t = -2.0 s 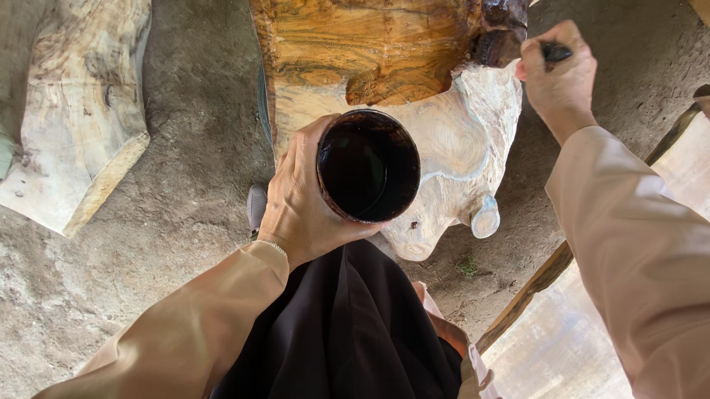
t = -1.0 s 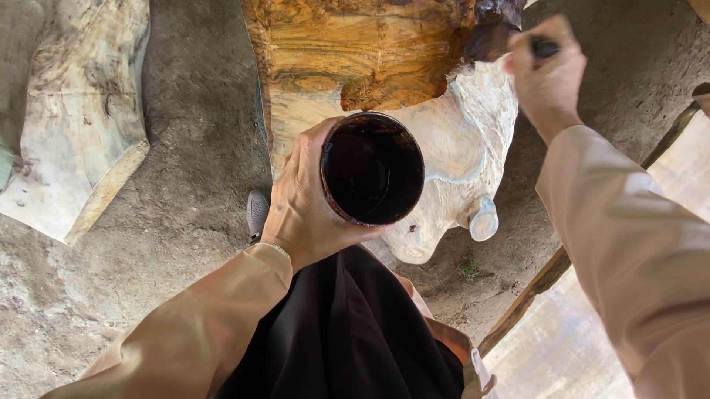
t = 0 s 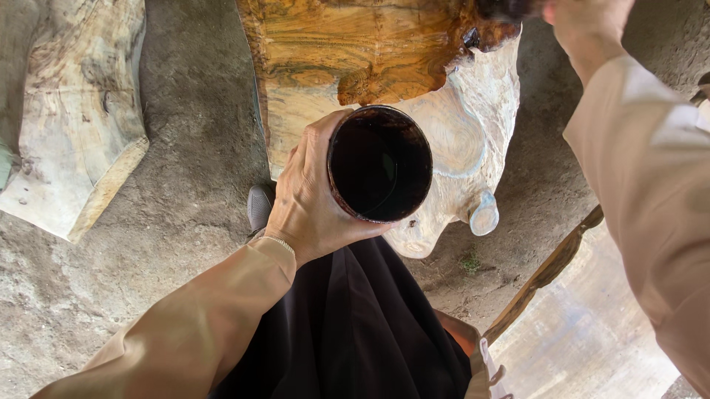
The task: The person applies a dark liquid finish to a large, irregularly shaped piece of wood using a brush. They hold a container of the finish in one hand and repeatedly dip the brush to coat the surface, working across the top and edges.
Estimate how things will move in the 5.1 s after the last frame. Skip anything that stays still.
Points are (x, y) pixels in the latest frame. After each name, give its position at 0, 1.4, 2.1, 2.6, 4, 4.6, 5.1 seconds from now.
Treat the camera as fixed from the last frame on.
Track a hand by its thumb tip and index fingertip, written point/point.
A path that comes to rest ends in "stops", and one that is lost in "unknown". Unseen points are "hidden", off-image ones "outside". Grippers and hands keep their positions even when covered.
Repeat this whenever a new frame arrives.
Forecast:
round can of dark wood finish: (379, 164) (230, 214) (109, 233) (72, 245) outside outside outside
dark-handled paintbrush: (521, 7) (463, 55) (336, 63) (226, 39) hidden (159, 46) (157, 123)
left hand: (392, 218)/(349, 112) (261, 262)/(182, 166) (151, 281)/(48, 186) (117, 292)/(9, 200) (51, 296)/outside (50, 288)/outside (44, 279)/outside
right hand: outside (470, 44)/(477, 48) (340, 44)/(351, 46) (220, 37)/(237, 47) (153, 47)/(157, 37) (133, 53)/(150, 39) (154, 143)/(165, 120)

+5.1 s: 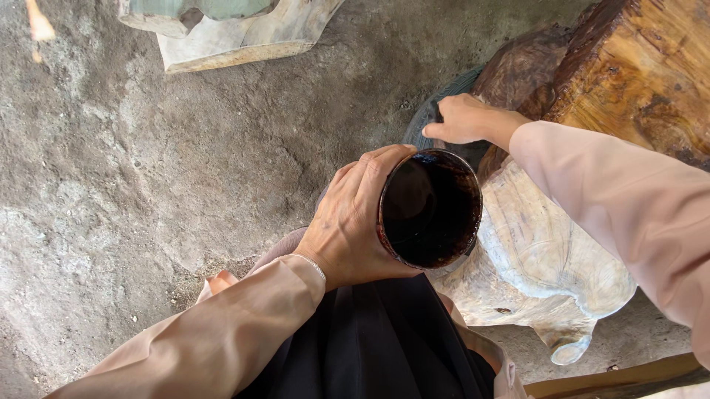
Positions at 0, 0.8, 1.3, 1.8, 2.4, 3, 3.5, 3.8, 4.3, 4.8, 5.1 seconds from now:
round can of dark wood finish: (429, 209) (439, 209) (456, 233) (474, 247) (552, 228) (585, 206) (588, 196) (582, 196) (574, 214) (547, 236) (556, 265)
dark-handled paintbrush: (444, 117) (480, 122) (462, 141) (480, 126) (519, 85) outside (525, 42) outside outside outside (500, 133)
left hand: (425, 263)/(409, 152) (437, 263)/(419, 148) (447, 288)/(439, 171) (464, 302)/(461, 183) (547, 283)/(531, 168) (587, 257)/(561, 150) (597, 243)/(561, 143) (589, 242)/(554, 145) (580, 261)/(547, 162) (552, 281)/(519, 184) (553, 315)/(537, 206)
right hand: (430, 132)/(445, 117) (461, 108)/(486, 107) (449, 137)/(459, 130) (477, 106)/(499, 111) (510, 83)/(518, 64) outside (511, 64)/(534, 49) outside (492, 101)/(497, 88) outside (486, 126)/(496, 120)

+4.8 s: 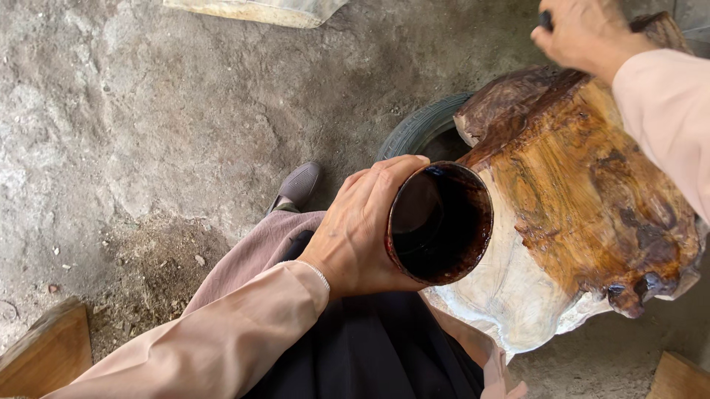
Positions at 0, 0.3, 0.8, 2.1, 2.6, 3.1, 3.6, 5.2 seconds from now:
round can of dark wood finish: (439, 224) (436, 251) (408, 308) (411, 391) outside outside outside outside
dark-handled paintbrush: (551, 29) (449, 142) (593, 302) (491, 282) (547, 385) (580, 371) (554, 384) outside
left hand: (438, 274)/(422, 161) (426, 305)/(429, 182) (368, 356)/(423, 239) outside/(448, 346) outside outside outside outside
right hand: (524, 27)/(544, 11) (438, 130)/(449, 128) (610, 307)/(609, 315) (499, 287)/(501, 295) (556, 395)/outside (588, 366)/(584, 367) (560, 388)/(561, 390) outside

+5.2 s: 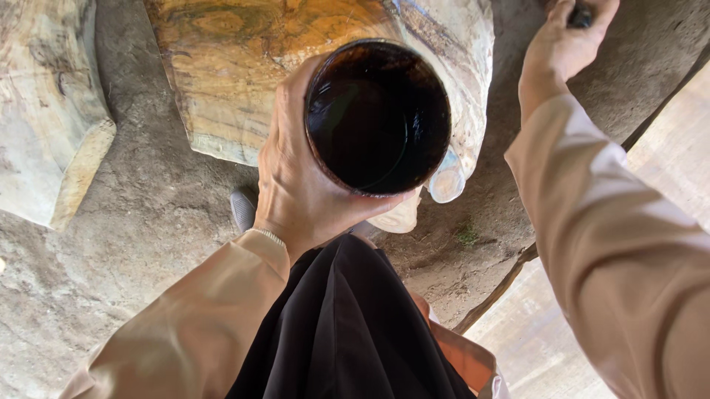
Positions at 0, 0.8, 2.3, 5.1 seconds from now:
round can of dark wood finish: (377, 119) (395, 101) (354, 58) (361, 85)
dark-handled paintbrush: (571, 13) (419, 18) outside outside
left hand: (406, 188)/(321, 68) (421, 180)/(345, 21) (395, 144)/outside (401, 165)/(281, 5)
right hand: outside (440, 21)/(447, 18) outside outside

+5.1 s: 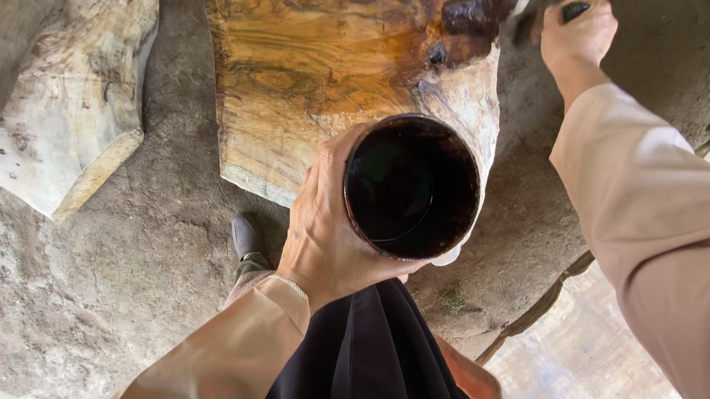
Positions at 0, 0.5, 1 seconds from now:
round can of dark wood finish: (412, 188) (398, 187) (395, 189)
left hand: (430, 251)/(367, 127) (418, 250)/(349, 127) (421, 247)/(349, 130)

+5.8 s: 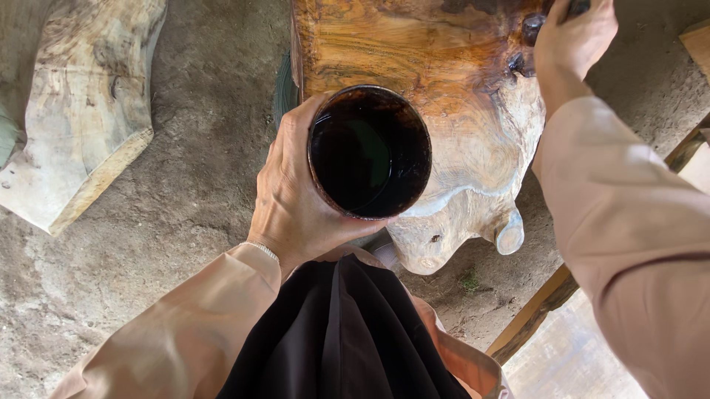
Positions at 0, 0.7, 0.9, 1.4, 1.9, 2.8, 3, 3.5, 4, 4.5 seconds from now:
round can of dark wood finish: (369, 153) (355, 221) (370, 281) outside outside (397, 393) (380, 367) (359, 358) (325, 316) (304, 276)
dark-handled paintbrush: (561, 13) (523, 151) (451, 183) (510, 233) (482, 265) (522, 285) (597, 381) outside (410, 366) (452, 220)
left hand: (392, 213)/(327, 96) (386, 270)/(314, 177) (399, 324)/(331, 252) outside outside outside/(380, 363) outside/(362, 342) (368, 390)/(334, 333) (345, 353)/(293, 290) (337, 313)/(265, 255)
right hand: outside (515, 145)/(525, 151) (452, 188)/(458, 191) (501, 232)/(513, 235) (489, 270)/(495, 268) (542, 287)/(542, 294) outside outside (455, 386)/(442, 385) (482, 232)/(474, 237)

